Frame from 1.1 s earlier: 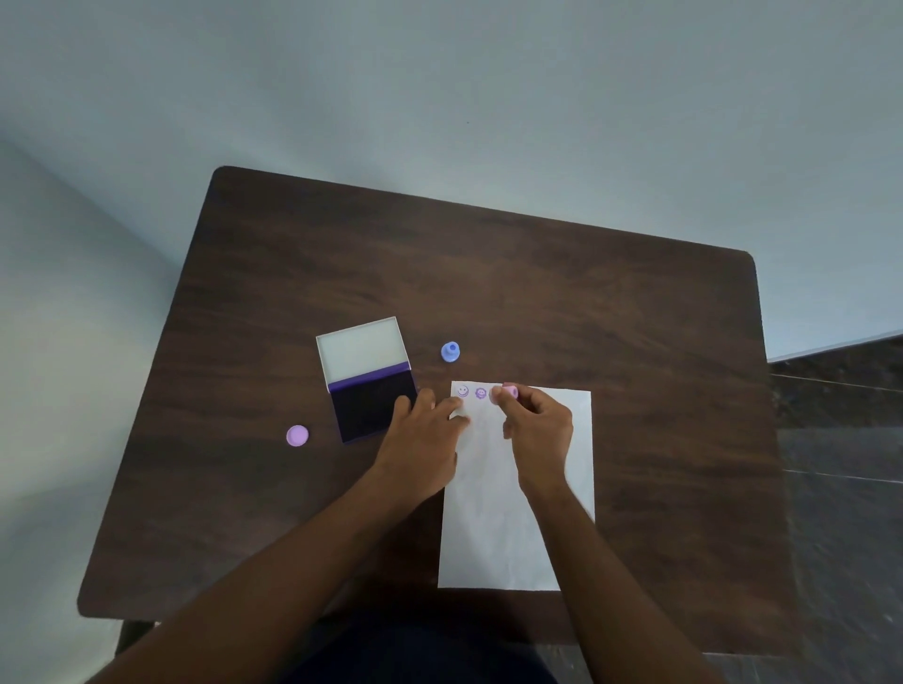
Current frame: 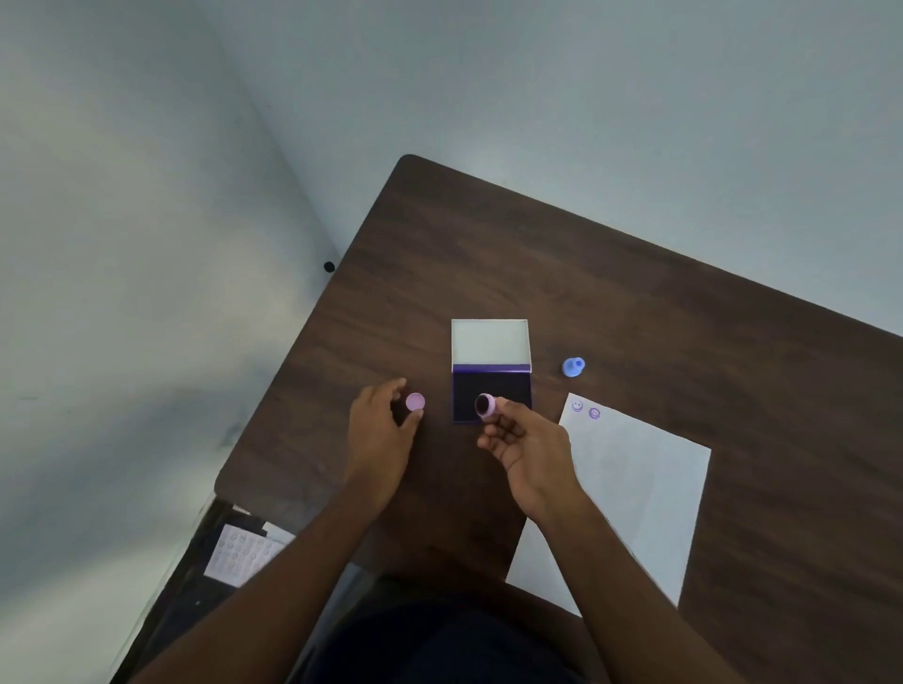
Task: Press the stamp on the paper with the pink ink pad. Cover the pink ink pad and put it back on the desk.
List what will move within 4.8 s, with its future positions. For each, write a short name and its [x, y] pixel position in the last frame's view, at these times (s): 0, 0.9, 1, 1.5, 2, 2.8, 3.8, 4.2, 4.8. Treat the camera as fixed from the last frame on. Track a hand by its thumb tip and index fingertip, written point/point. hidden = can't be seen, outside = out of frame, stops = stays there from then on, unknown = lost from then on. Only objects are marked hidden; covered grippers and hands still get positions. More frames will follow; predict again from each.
pink stamp: [487, 406] [480, 396] [480, 396] [469, 396] [460, 398] [453, 394] [474, 384] [580, 363] [603, 373]
round pink stamp cap: [415, 402] [427, 391] [425, 393] [442, 398] [447, 397] [442, 391] [460, 383] [565, 360] hidden
left hand: [422, 405]/[405, 385] [435, 394]/[432, 378] [435, 397]/[435, 383] [457, 410]/[442, 371] [456, 410]/[447, 380] [449, 402]/[441, 378] [446, 399]/[438, 374] [522, 376]/[517, 368] [571, 360]/[565, 354]
right hand: [498, 400]/[492, 401] [488, 399]/[483, 396] [487, 398]/[480, 396] [479, 396]/[468, 395] [467, 395]/[457, 397] [462, 391]/[454, 392] [473, 382]/[473, 380] [575, 354]/[585, 358] [605, 365]/[604, 370]

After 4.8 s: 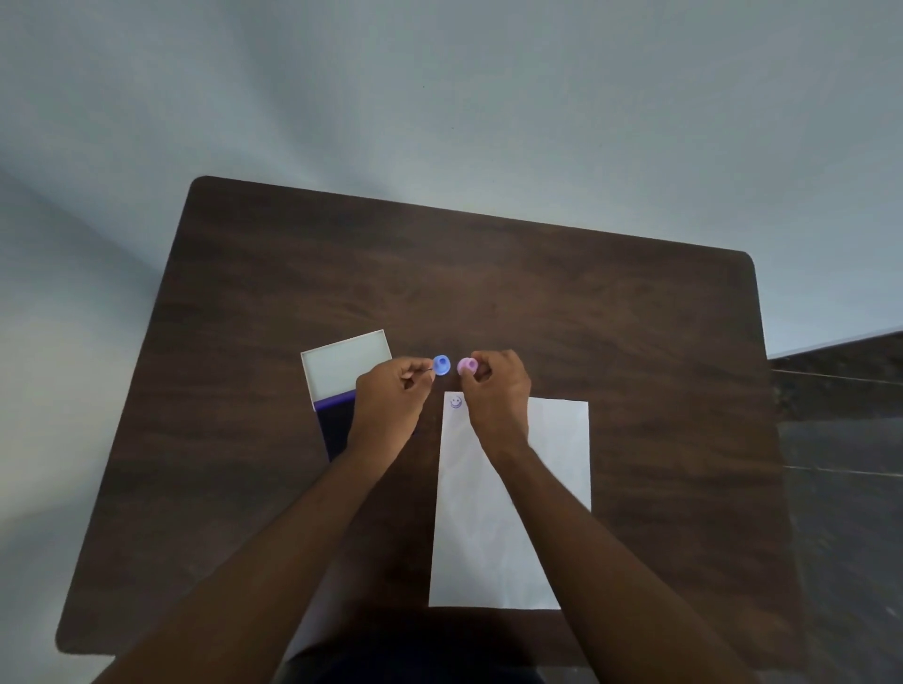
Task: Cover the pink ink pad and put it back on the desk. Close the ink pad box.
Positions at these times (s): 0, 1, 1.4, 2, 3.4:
purple ink pad box with white lid: [350, 394] [350, 394] [357, 396] [353, 395] [361, 418]
left hand: [429, 367]/[425, 360] [369, 370]/[373, 365] [289, 387]/[286, 375] [288, 383]/[284, 369] [294, 446]/[294, 423]
right hand: [468, 359]/[470, 362] [434, 352]/[435, 325] [383, 364]/[381, 343] [389, 348]/[385, 333] [401, 419]/[401, 412]

